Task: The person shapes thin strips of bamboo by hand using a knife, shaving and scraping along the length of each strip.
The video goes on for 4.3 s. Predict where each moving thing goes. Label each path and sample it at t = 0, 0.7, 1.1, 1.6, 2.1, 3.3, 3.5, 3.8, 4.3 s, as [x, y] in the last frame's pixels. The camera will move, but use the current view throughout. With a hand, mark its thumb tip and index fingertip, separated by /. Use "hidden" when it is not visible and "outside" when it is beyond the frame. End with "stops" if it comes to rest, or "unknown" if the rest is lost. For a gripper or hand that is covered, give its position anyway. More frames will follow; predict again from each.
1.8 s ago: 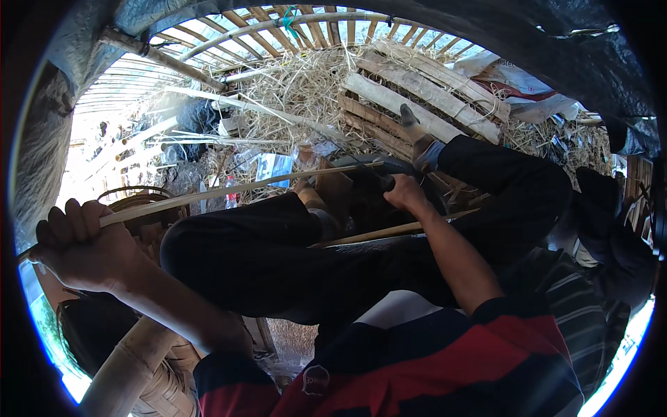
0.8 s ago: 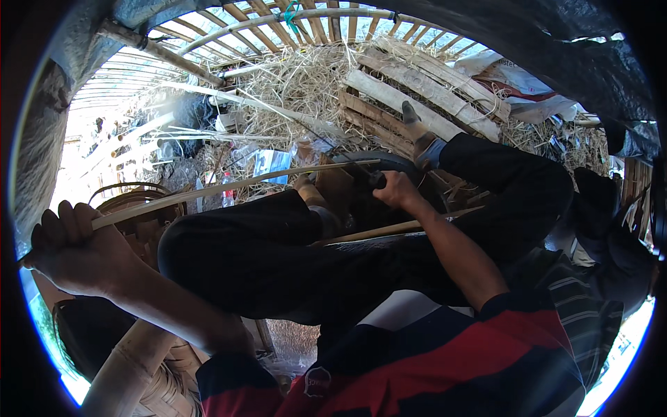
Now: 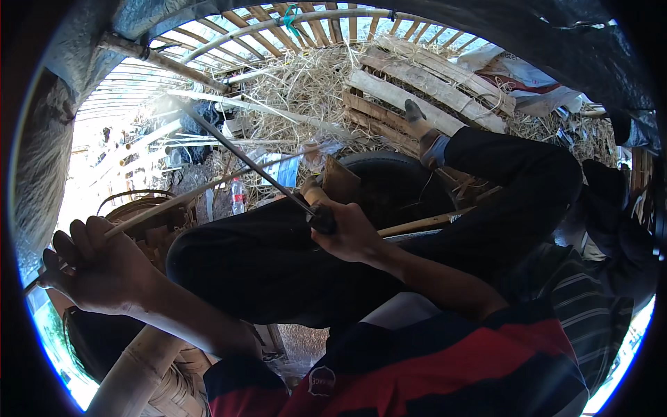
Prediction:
long thin bamboo strip: [203, 188] [234, 229] [225, 219] [224, 216] [226, 208] [228, 195] stops
long knife with dark handle: [255, 168] [290, 176] [273, 186] [324, 170] [340, 172] [364, 164] [359, 166] [378, 165] [384, 172]
left hand: [41, 271]/[64, 263] [47, 311]/[75, 312] [49, 303]/[74, 297] [47, 298]/[77, 293] [45, 281]/[71, 281] [40, 271]/[66, 261] [41, 268]/[67, 261] [42, 270]/[63, 257] [40, 264]/[63, 254]
right hand: [316, 228]/[319, 217] [346, 235]/[350, 226] [338, 242]/[340, 230] [368, 215]/[372, 207] [375, 209]/[379, 201] [403, 195]/[404, 187] [403, 199]/[404, 190] [409, 195]/[410, 186] [418, 199]/[414, 189]

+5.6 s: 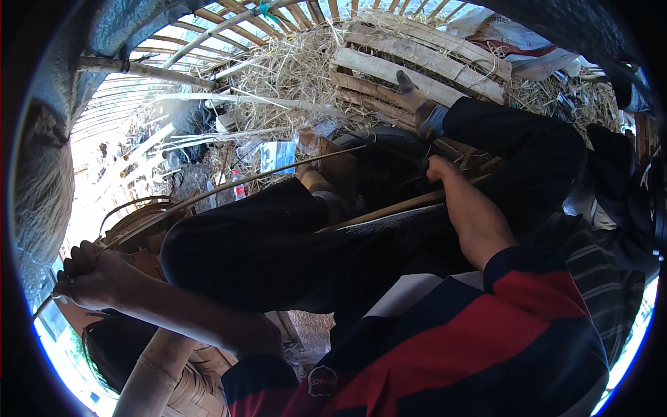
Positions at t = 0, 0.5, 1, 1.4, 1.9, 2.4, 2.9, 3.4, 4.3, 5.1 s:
long knife with dark handle: [391, 149] [393, 146] [397, 146] [394, 144] [361, 146] [354, 147] [357, 148] [351, 152] [392, 145] [391, 147]
left hand: [53, 287]/[67, 268] [53, 283]/[67, 267] [52, 277]/[68, 265] [51, 278]/[64, 264] [52, 281]/[64, 261] [51, 279]/[60, 256] [51, 282]/[58, 257] [54, 282]/[60, 262] [53, 270]/[66, 263] [53, 282]/[58, 254]
right hand: [430, 178]/[427, 169] [435, 175]/[430, 166] [442, 173]/[436, 165] [437, 169]/[432, 162] [423, 165]/[417, 159] [421, 167]/[414, 161] [426, 171]/[419, 166] [420, 170]/[412, 166] [441, 171]/[439, 161] [442, 171]/[438, 164]

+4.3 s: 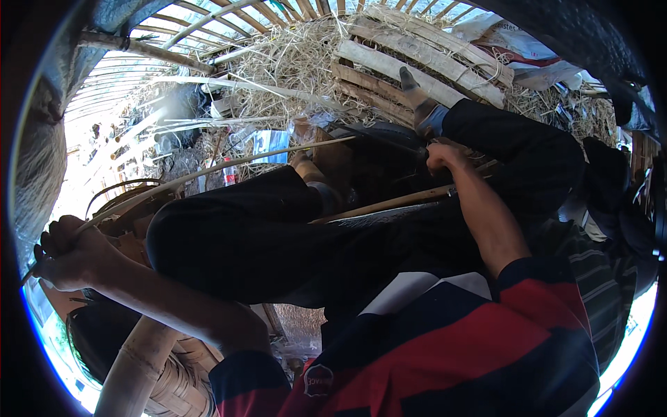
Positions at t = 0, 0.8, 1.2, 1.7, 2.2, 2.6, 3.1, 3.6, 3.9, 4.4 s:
long thin bamboo strip: [203, 172] [205, 175] [203, 174] [201, 175] [202, 174] [202, 174] [197, 179] [181, 185] [178, 198] [177, 191]
long knife with dark handle: [386, 141] [385, 143] [369, 144] [379, 142] [370, 144] [390, 141] [328, 150] [233, 168] [307, 149] [173, 196]
left hand: [36, 258]/[48, 250] [36, 270]/[41, 240] [35, 272]/[43, 242] [41, 254]/[48, 254] [37, 248]/[51, 259] [35, 257]/[50, 252] [33, 263]/[48, 257] unknown
right hand: [435, 170]/[432, 160] [435, 169]/[431, 163] [435, 169]/[430, 163] [438, 164]/[436, 158] [435, 170]/[430, 160] [446, 172]/[445, 164] [401, 189]/[395, 177] [315, 208]/[307, 195] [361, 195]/[354, 185] [280, 216]/[271, 206]

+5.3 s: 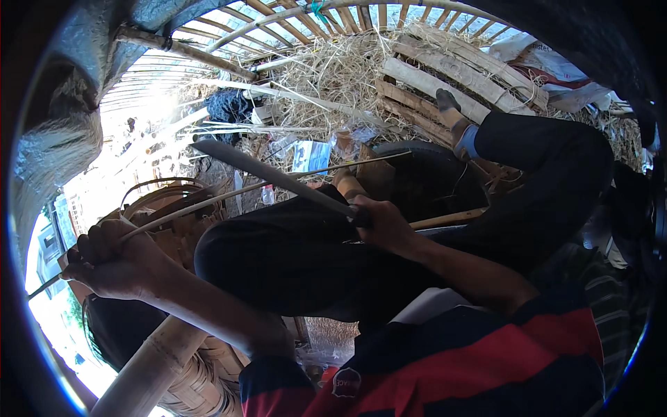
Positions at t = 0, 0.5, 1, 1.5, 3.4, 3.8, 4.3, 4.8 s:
long thin bamboo strip: [227, 195] [234, 189] [225, 200] [232, 202] [247, 173] [252, 170] [250, 172] [237, 177]
long knife with dark handle: [283, 181] [207, 177] [268, 170] [325, 167] [413, 149] [380, 148] [392, 153] [423, 156]
left hand: [64, 262]/[92, 258] [59, 266]/[86, 263] [62, 277]/[89, 273] [65, 274]/[90, 271] [56, 235]/[87, 239] [52, 233]/[75, 225] [56, 232]/[73, 228] [52, 247]/[69, 230]
right hand: [362, 218]/[360, 207] [312, 228]/[307, 211] [348, 229]/[349, 218] [377, 222]/[378, 213] [443, 183]/[444, 175] [432, 187]/[428, 178] [440, 189]/[438, 180] [463, 185]/[461, 176]

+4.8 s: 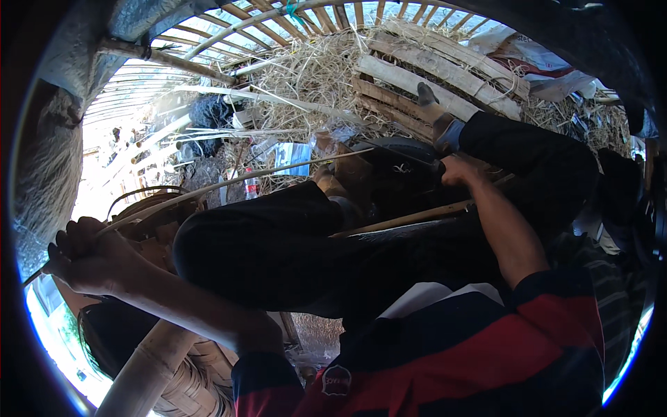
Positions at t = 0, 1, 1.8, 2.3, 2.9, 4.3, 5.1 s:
long thin bamboo strip: [214, 187] [174, 214] [192, 200] [193, 203] [196, 193] [210, 199] [207, 204]
long knife with dark handle: [401, 153] [268, 180] [331, 150] [298, 154] [341, 143] [339, 125] [383, 148]
left hand: [46, 265]/[61, 248] [53, 293]/[85, 285] [52, 288]/[87, 278] [54, 291]/[87, 279] [50, 301]/[82, 292] [58, 302]/[90, 294] [61, 290]/[101, 285]
right hand: [444, 180]/[442, 171] [329, 226]/[331, 215] [374, 208]/[376, 201] [353, 207]/[355, 201] [380, 185]/[382, 177] [379, 184]/[381, 179] [401, 183]/[410, 183]

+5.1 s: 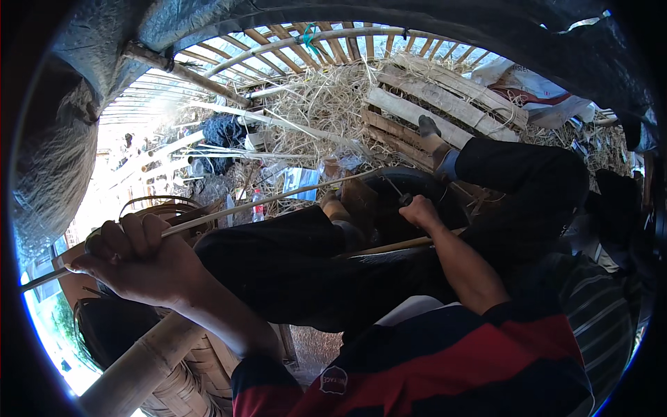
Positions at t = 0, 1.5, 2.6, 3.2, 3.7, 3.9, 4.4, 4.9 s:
left hand: [73, 270]/[115, 272] [65, 281]/[100, 282] [60, 287]/[95, 290] [60, 277]/[92, 284] [57, 266]/[90, 277] [54, 267]/[88, 276] [58, 269]/[89, 269] [57, 262]/[89, 262]
right hand: [399, 210]/[409, 210] [399, 208]/[405, 203] [417, 208]/[422, 203] [421, 209]/[425, 205] [419, 210]/[424, 206] [413, 210]/[417, 204] [413, 213]/[419, 207] [418, 214]/[423, 210]

